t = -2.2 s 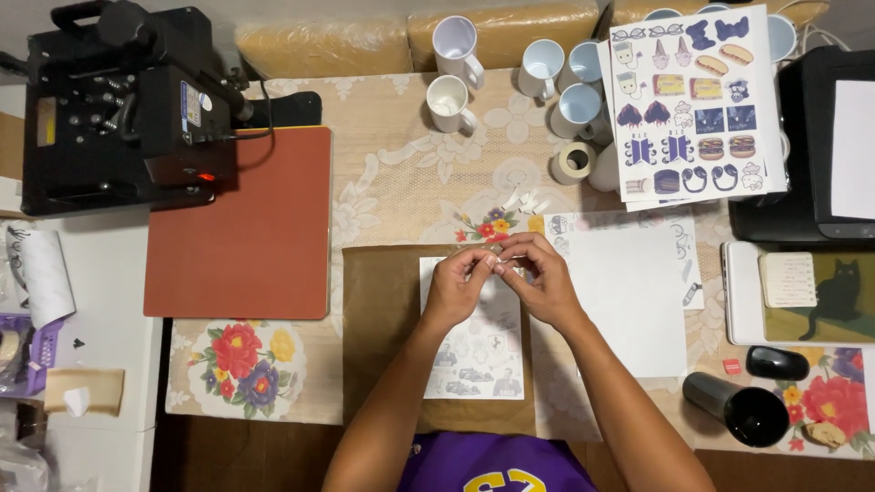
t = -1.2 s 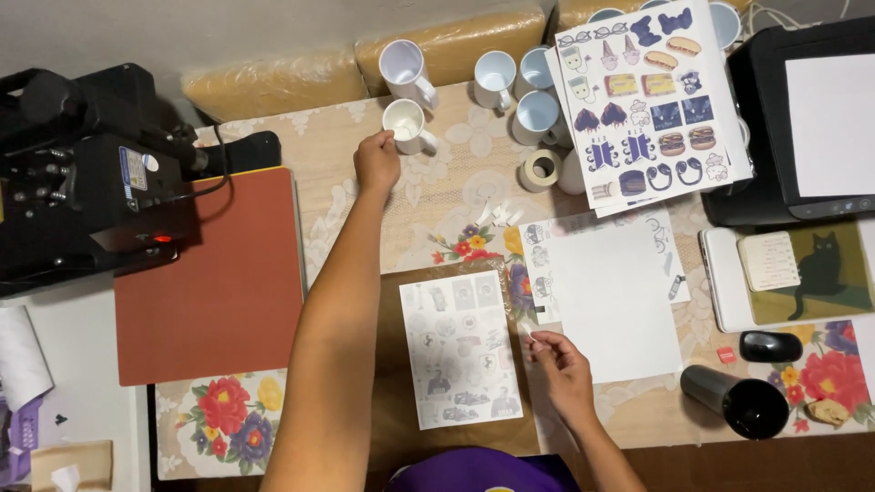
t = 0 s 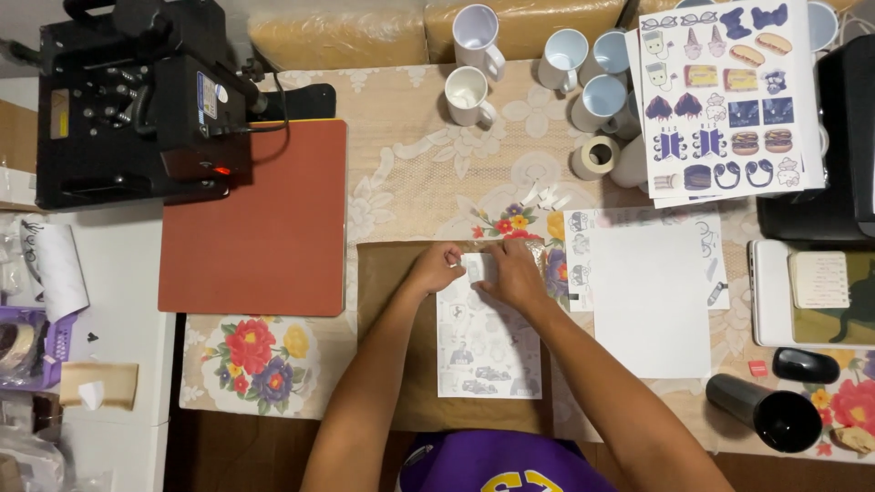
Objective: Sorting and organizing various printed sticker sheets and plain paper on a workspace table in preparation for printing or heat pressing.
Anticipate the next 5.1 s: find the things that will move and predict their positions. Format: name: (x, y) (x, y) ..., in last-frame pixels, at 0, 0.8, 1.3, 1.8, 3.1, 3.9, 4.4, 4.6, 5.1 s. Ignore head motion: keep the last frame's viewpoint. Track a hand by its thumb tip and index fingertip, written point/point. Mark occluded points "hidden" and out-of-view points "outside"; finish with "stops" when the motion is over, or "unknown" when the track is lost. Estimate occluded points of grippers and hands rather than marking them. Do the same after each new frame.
right hand: (481, 285)/(485, 252) (476, 287)/(479, 250) (477, 287)/(478, 254) (475, 287)/(479, 253) (471, 266)/(469, 257) (474, 267)/(472, 262) (470, 266)/(467, 259) (470, 265)/(467, 258) (468, 264)/(473, 263)

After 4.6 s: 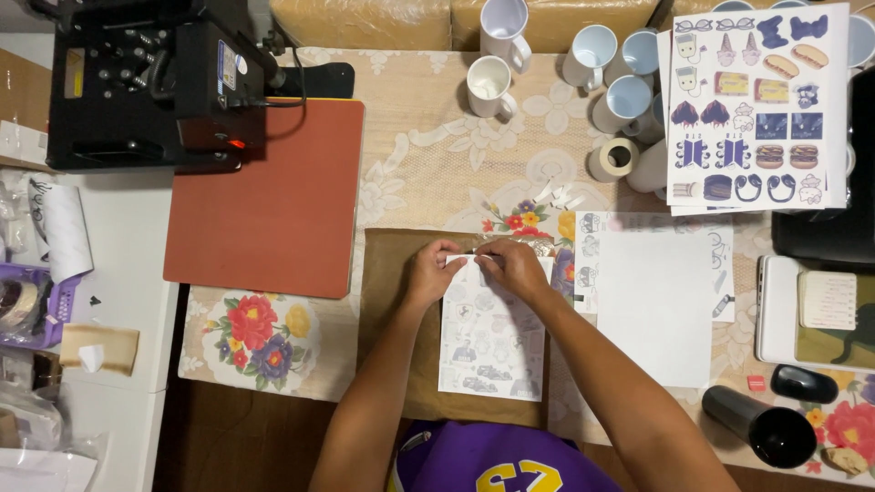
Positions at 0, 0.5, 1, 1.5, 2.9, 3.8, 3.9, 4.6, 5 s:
white sheet with faint printed designs: (494, 327) (490, 325) (494, 322) (493, 322) (482, 305) stops
left hand: (462, 259)/(456, 246) (465, 260)/(459, 250) (470, 272)/(460, 256) (456, 270)/(457, 263) (417, 320)/(408, 315) (412, 329)/(404, 321) stops
right hand: (478, 258)/(475, 252) (476, 258)/(481, 257) (477, 256)/(482, 259) (488, 244)/(490, 232) (547, 284)/(559, 275) (554, 269)/(554, 262) (558, 271)/(556, 265) (559, 276)/(556, 269) (559, 279)/(556, 270)

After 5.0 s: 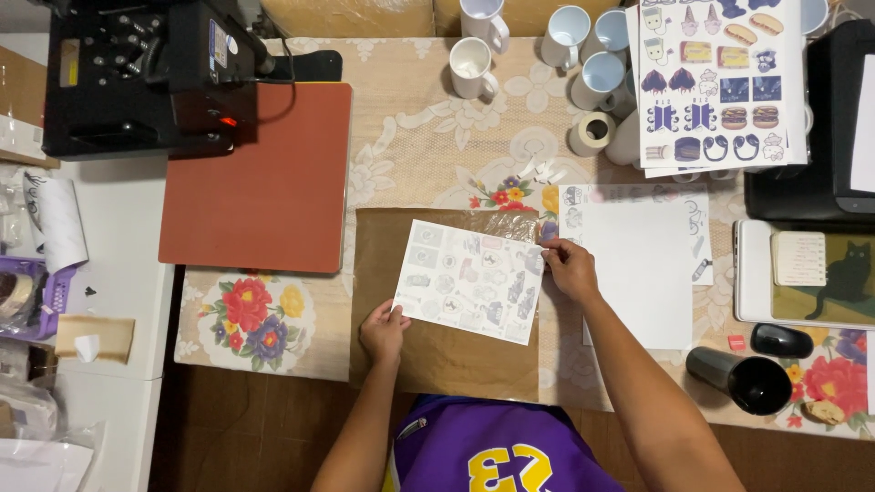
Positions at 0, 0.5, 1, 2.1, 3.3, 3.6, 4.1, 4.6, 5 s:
small white tape strip: hidden hidden hidden hidden hidden hidden (529, 175) (531, 198) (515, 226)
left hand: (398, 307)/(391, 300) (397, 305)/(391, 300) (398, 306)/(392, 302) (395, 305)/(392, 301) (399, 288)/(392, 287) (463, 212)/(460, 208) (517, 186)/(516, 185) (525, 205)/(529, 205) (507, 225)/(515, 223)
right hand: (544, 252)/(541, 244) (547, 253)/(545, 246) (551, 252)/(544, 247) (541, 253)/(541, 244) (535, 245)/(529, 236) (536, 245)/(529, 236) (534, 247)/(533, 232) (538, 213)/(545, 194) (523, 219)/(516, 212)

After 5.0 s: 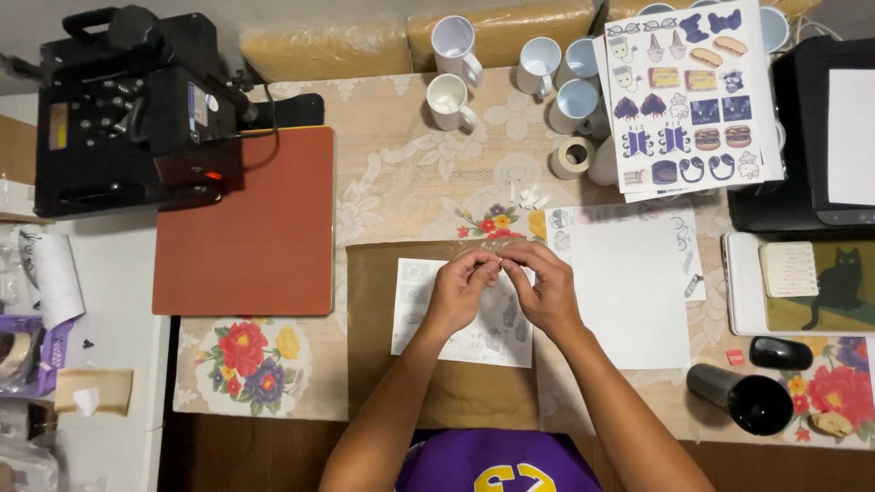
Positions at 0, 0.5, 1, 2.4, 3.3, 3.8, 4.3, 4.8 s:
small white tape strip: (499, 261) (489, 267) (492, 280) (529, 280) (505, 310) (496, 283) (497, 286) (501, 267)
left hand: (491, 261)/(498, 258) (481, 271)/(493, 274) (478, 274)/(486, 281) (456, 143)/(455, 133) (503, 311)/(501, 289) (499, 294)/(497, 274) (500, 297)/(499, 278) (501, 275)/(502, 258)
right hand: (504, 259)/(496, 252) (496, 292)/(493, 281) (503, 295)/(496, 298) (532, 290)/(535, 281) (513, 324)/(515, 317) (529, 290)/(545, 282) (527, 278)/(534, 269) (526, 281)/(529, 271)

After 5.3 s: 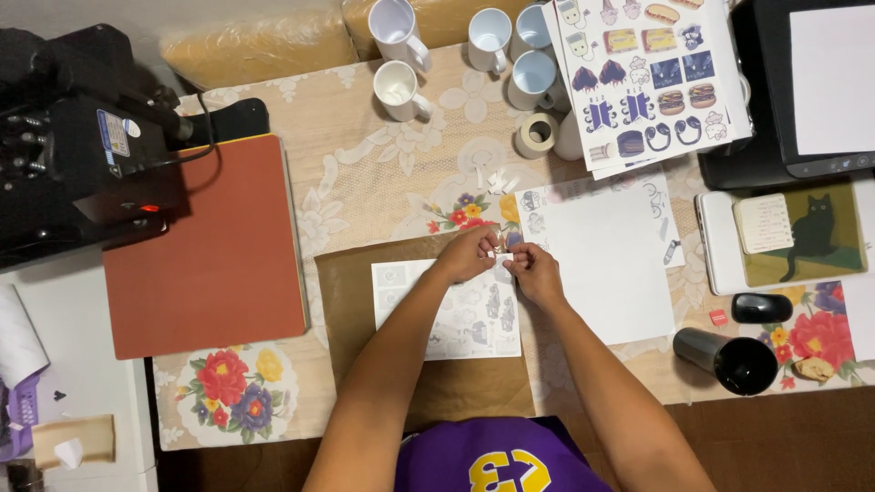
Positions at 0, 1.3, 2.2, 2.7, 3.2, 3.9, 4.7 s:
left hand: (493, 262)/(496, 246) (493, 262)/(498, 236) (497, 266)/(494, 263) (496, 263)/(495, 265) (494, 261)/(492, 260) (495, 254)/(491, 252) (456, 198)/(453, 188)
right hand: (507, 263)/(510, 251) (505, 264)/(509, 252) (504, 263)/(510, 250) (505, 264)/(511, 251) (506, 265)/(511, 250) (506, 272)/(511, 244) (524, 287)/(523, 270)

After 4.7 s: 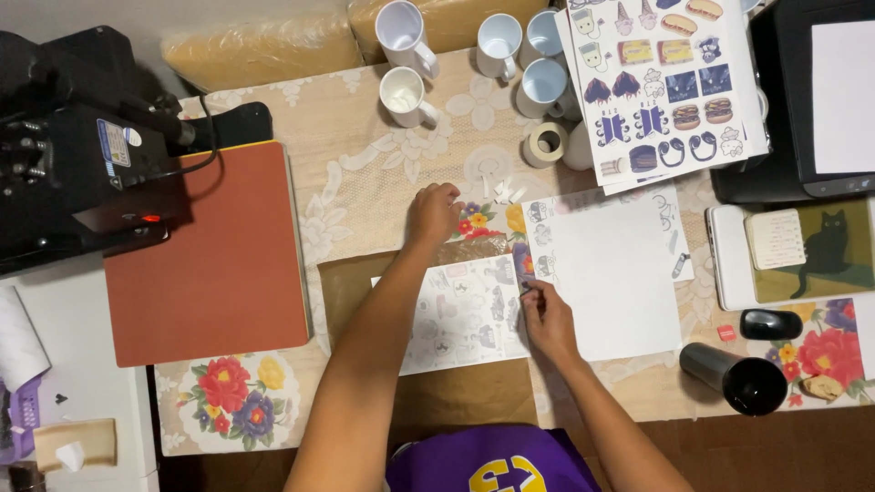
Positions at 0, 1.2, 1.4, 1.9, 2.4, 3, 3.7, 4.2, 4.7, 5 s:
small white tape strip: (487, 187) (508, 261) (509, 270) (507, 312) (509, 319) (544, 294) (536, 311) (528, 310) (492, 323) (469, 331)
left hand: (461, 208)/(458, 197) (499, 281)/(502, 276) (503, 297)/(502, 287) (497, 308)/(502, 311) (502, 316)/(509, 317) (449, 244)/(455, 237) (402, 109)/(409, 103) (444, 169)/(455, 165) (487, 323)/(485, 304) (469, 329)/(462, 308)
right hand: (528, 301)/(528, 283) (513, 273)/(527, 261) (510, 282)/(520, 272) (517, 318)/(508, 316) (511, 330)/(506, 317) (559, 296)/(554, 288) (541, 323)/(541, 309) (535, 321)/(545, 304) (502, 340)/(508, 318) (483, 347)/(483, 320)

